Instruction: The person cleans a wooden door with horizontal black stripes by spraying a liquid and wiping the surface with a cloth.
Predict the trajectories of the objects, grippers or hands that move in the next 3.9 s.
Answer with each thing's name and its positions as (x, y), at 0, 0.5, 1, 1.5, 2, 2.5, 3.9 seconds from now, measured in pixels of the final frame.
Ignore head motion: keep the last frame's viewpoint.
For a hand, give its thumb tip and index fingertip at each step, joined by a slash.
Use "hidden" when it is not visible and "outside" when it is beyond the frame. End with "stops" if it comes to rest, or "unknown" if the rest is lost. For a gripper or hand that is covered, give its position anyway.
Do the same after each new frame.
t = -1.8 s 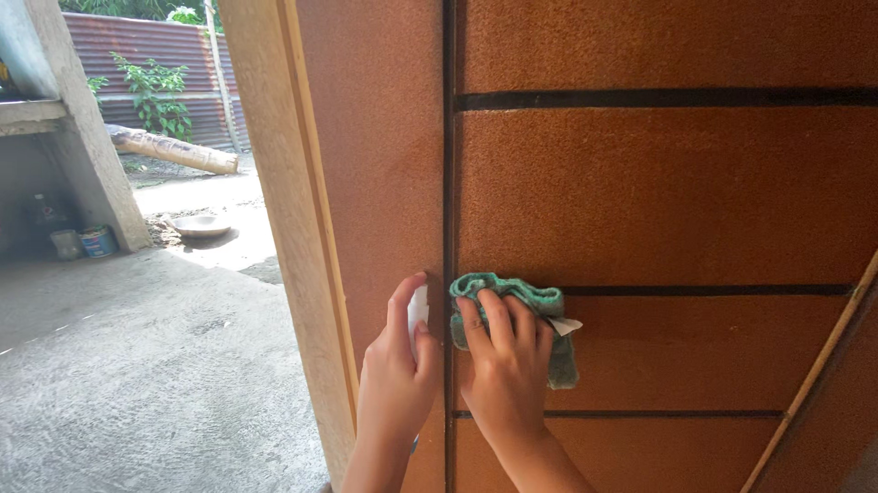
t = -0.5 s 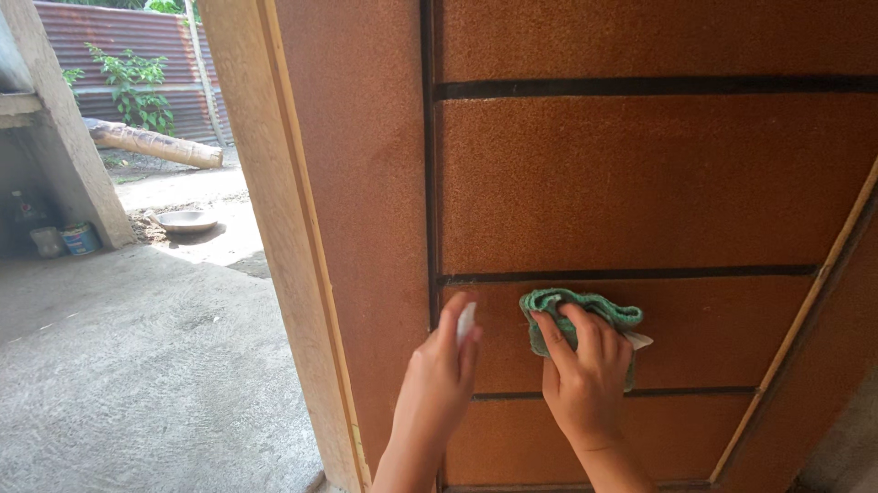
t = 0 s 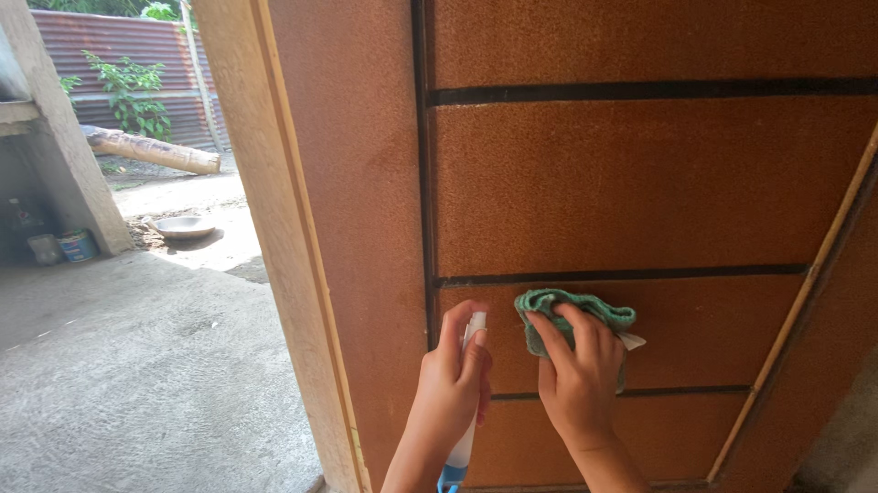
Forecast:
white spray bottle with blue end: (465, 404) (425, 398) (395, 360) (415, 352) (443, 368) (473, 374) (556, 405)
green cleaning cloth: (576, 326) (534, 291) (484, 367) (505, 377) (550, 313) (600, 307) (692, 338)
left hand: (483, 332)/(486, 309) (444, 329)/(449, 299) (389, 302)/(378, 265) (428, 325)/(422, 292) (457, 342)/(449, 308) (487, 352)/(479, 322) (573, 378)/(559, 345)
right hand: (547, 344)/(533, 309) (500, 314)/(493, 273) (466, 394)/(437, 374) (476, 403)/(461, 382) (521, 345)/(497, 320) (583, 337)/(555, 316) (680, 365)/(656, 337)

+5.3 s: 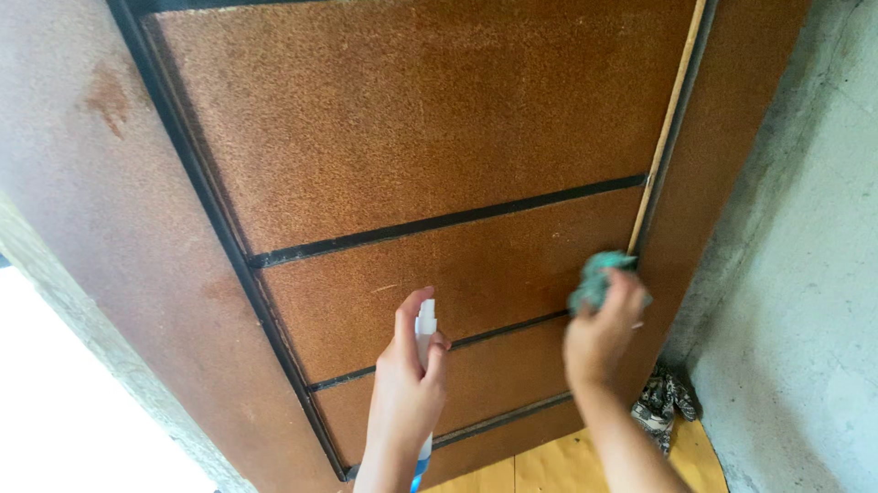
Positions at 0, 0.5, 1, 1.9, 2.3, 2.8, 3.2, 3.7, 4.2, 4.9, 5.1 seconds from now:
white spray bottle with blue end: (425, 356) (436, 341) (444, 349) (476, 294) (432, 297) (407, 310) (415, 310) (422, 326) (398, 365) (389, 373) (391, 369)
green cleaning cloth: (605, 282) (494, 302) (617, 279) (526, 263) (650, 239) (594, 234) (559, 243) (618, 293) (526, 338) (560, 305) (548, 315)
left hand: (437, 339)/(426, 295) (450, 325)/(433, 278) (459, 344)/(439, 297) (489, 294)/(473, 241) (452, 294)/(434, 241) (422, 304)/(407, 250) (434, 304)/(421, 252) (439, 322)/(424, 274) (413, 359)/(396, 320) (401, 366)/(386, 333) (402, 358)/(387, 331)
right hand: (587, 295)/(607, 269) (473, 333)/(462, 296) (569, 287)/(607, 256) (496, 294)/(497, 248) (620, 262)/(634, 212) (558, 253)/(572, 221) (537, 274)/(535, 231) (579, 314)/(620, 279) (503, 361)/(508, 331) (528, 327)/(546, 298) (518, 339)/(533, 307)

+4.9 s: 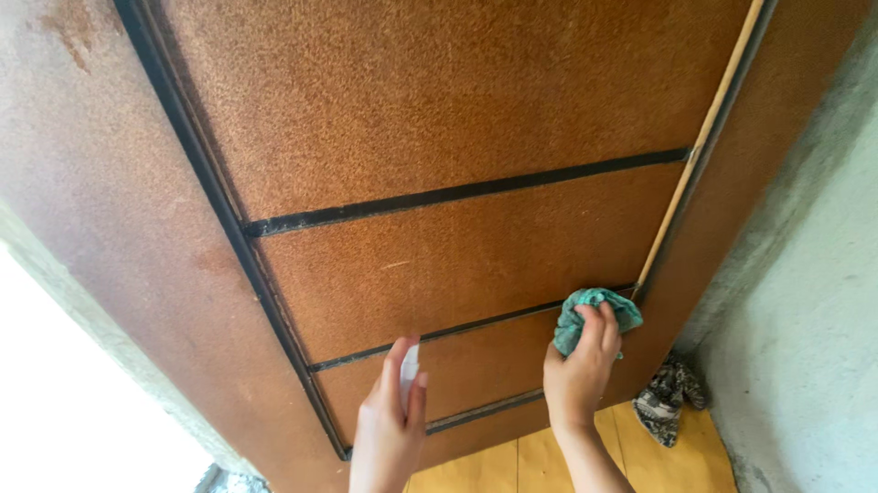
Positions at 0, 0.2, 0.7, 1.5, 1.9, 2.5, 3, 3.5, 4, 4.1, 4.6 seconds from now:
white spray bottle with blue end: (407, 381) (410, 376) (407, 398) (224, 409) (245, 390) (298, 387) (402, 377) (473, 368) (481, 369) (470, 376) (360, 422)
green cleaning cloth: (595, 316) (582, 326) (557, 333) (344, 381) (397, 361) (461, 341) (481, 356) (609, 329) (642, 327) (623, 329) (434, 373)
left hand: (421, 374)/(407, 337) (422, 365)/(408, 335) (426, 392)/(416, 356) (239, 403)/(213, 364) (257, 378)/(233, 339) (310, 380)/(290, 337) (413, 372)/(395, 331) (484, 366)/(469, 329) (494, 367)/(477, 327) (481, 374)/(465, 333) (377, 413)/(350, 375)
right hand: (558, 337)/(581, 307) (546, 350)/(566, 317) (515, 352)/(540, 321) (326, 431)/(294, 381) (374, 394)/(358, 355) (448, 373)/(424, 343) (469, 392)/(446, 356) (591, 355)/(580, 323) (608, 350)/(623, 308) (586, 352)/(612, 311) (399, 409)/(389, 374)

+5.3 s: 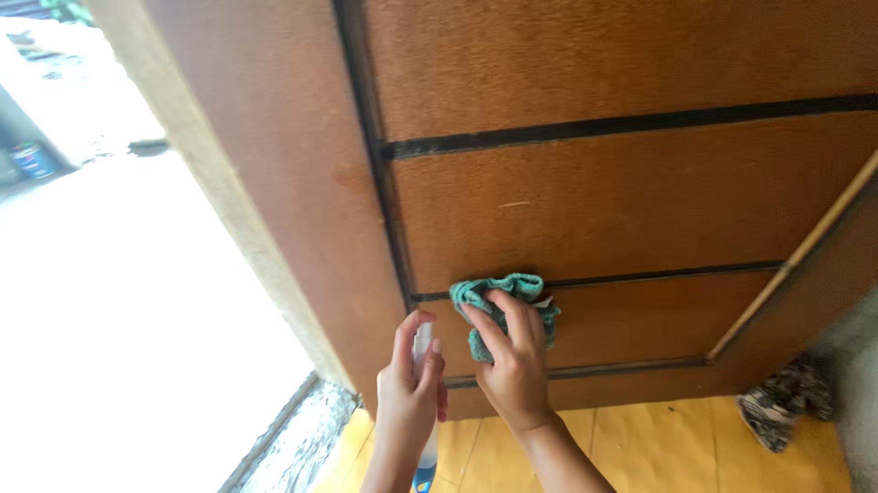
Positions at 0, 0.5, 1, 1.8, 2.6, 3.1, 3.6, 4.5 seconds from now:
white spray bottle with blue end: (427, 404) (439, 409) (420, 405) (390, 344) (389, 344) (404, 369) (417, 373) (416, 395)
green cleaning cloth: (503, 308) (510, 309) (483, 312) (471, 312) (473, 303) (491, 370) (487, 382) (500, 390)
left hand: (439, 346)/(434, 322) (440, 340)/(436, 318) (424, 346)/(417, 316) (395, 347)/(386, 300) (396, 347)/(385, 304) (404, 374)/(405, 332) (417, 383)/(419, 343) (422, 396)/(415, 359)
right hand: (484, 336)/(466, 304) (490, 335)/(473, 299) (468, 344)/(440, 311) (458, 348)/(434, 307) (451, 328)/(431, 295) (463, 397)/(447, 371) (456, 402)/(442, 372) (466, 394)/(458, 372)

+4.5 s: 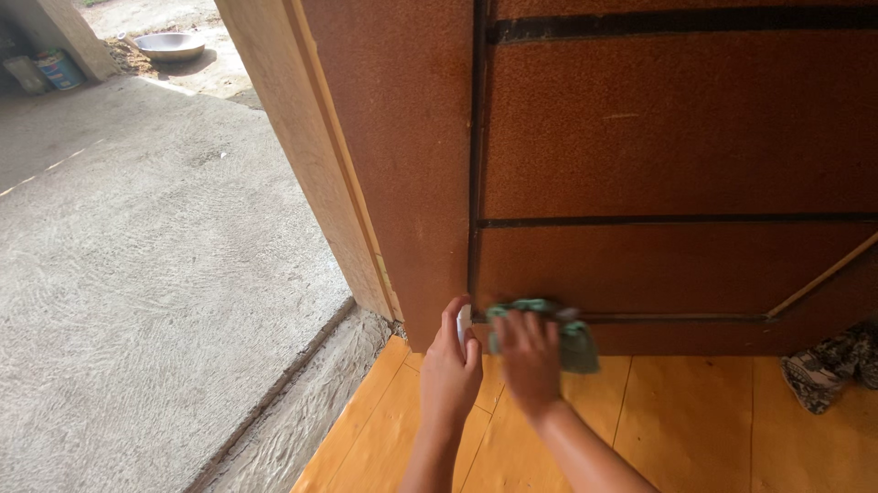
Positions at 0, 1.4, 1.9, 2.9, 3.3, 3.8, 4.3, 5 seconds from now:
white spray bottle with blue end: (464, 331) (537, 339) (452, 356) (518, 337) (525, 335) (621, 341) (654, 303) (532, 293)
green cleaning cloth: (542, 333) (569, 337) (518, 345) (664, 337) (582, 338) (669, 340) (701, 326) (582, 295)
left hand: (470, 333)/(462, 298) (550, 342)/(545, 321) (462, 349)/(449, 321) (525, 338)/(518, 311) (531, 342)/(523, 311) (629, 349)/(633, 310) (665, 305)/(659, 275) (541, 290)/(524, 267)
right hand: (507, 336)/(500, 314) (565, 355)/(562, 328) (511, 367)/(488, 331) (654, 353)/(633, 322) (568, 352)/(554, 325) (652, 363)/(639, 329) (692, 345)/(688, 315) (569, 319)/(559, 284)

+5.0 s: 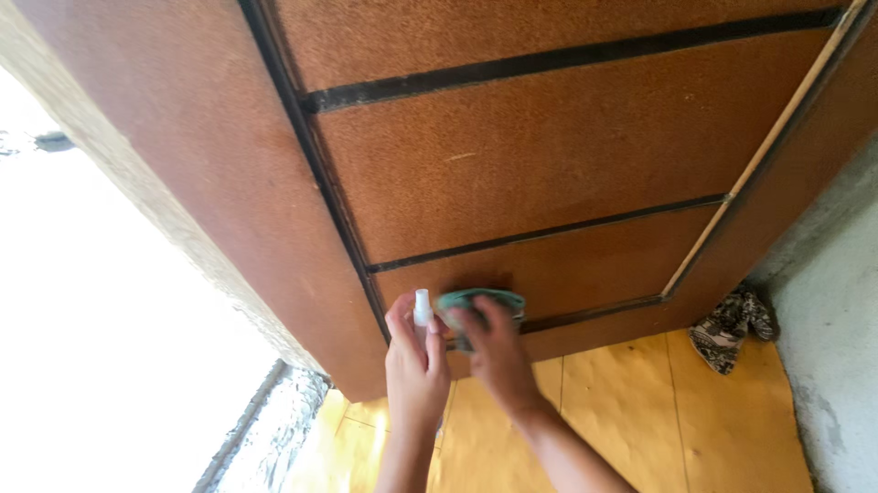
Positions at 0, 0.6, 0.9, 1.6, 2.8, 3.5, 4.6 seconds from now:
white spray bottle with blue end: (423, 322) (404, 310) (423, 317) (441, 325) (462, 363) (454, 347) (570, 348)
green cleaning cloth: (483, 312) (459, 292) (544, 284) (583, 307) (562, 311) (599, 329) (647, 354)
left hand: (430, 318)/(414, 295) (411, 302)/(395, 263) (436, 309)/(416, 273) (446, 303)/(453, 318) (470, 321)/(478, 369) (465, 323)/(464, 370) (654, 326)/(612, 339)
right hand: (475, 338)/(459, 305) (431, 320)/(422, 286) (532, 281)/(556, 251) (567, 299)/(590, 279) (545, 316)/(557, 297) (589, 353)/(567, 324) (606, 357)/(600, 342)

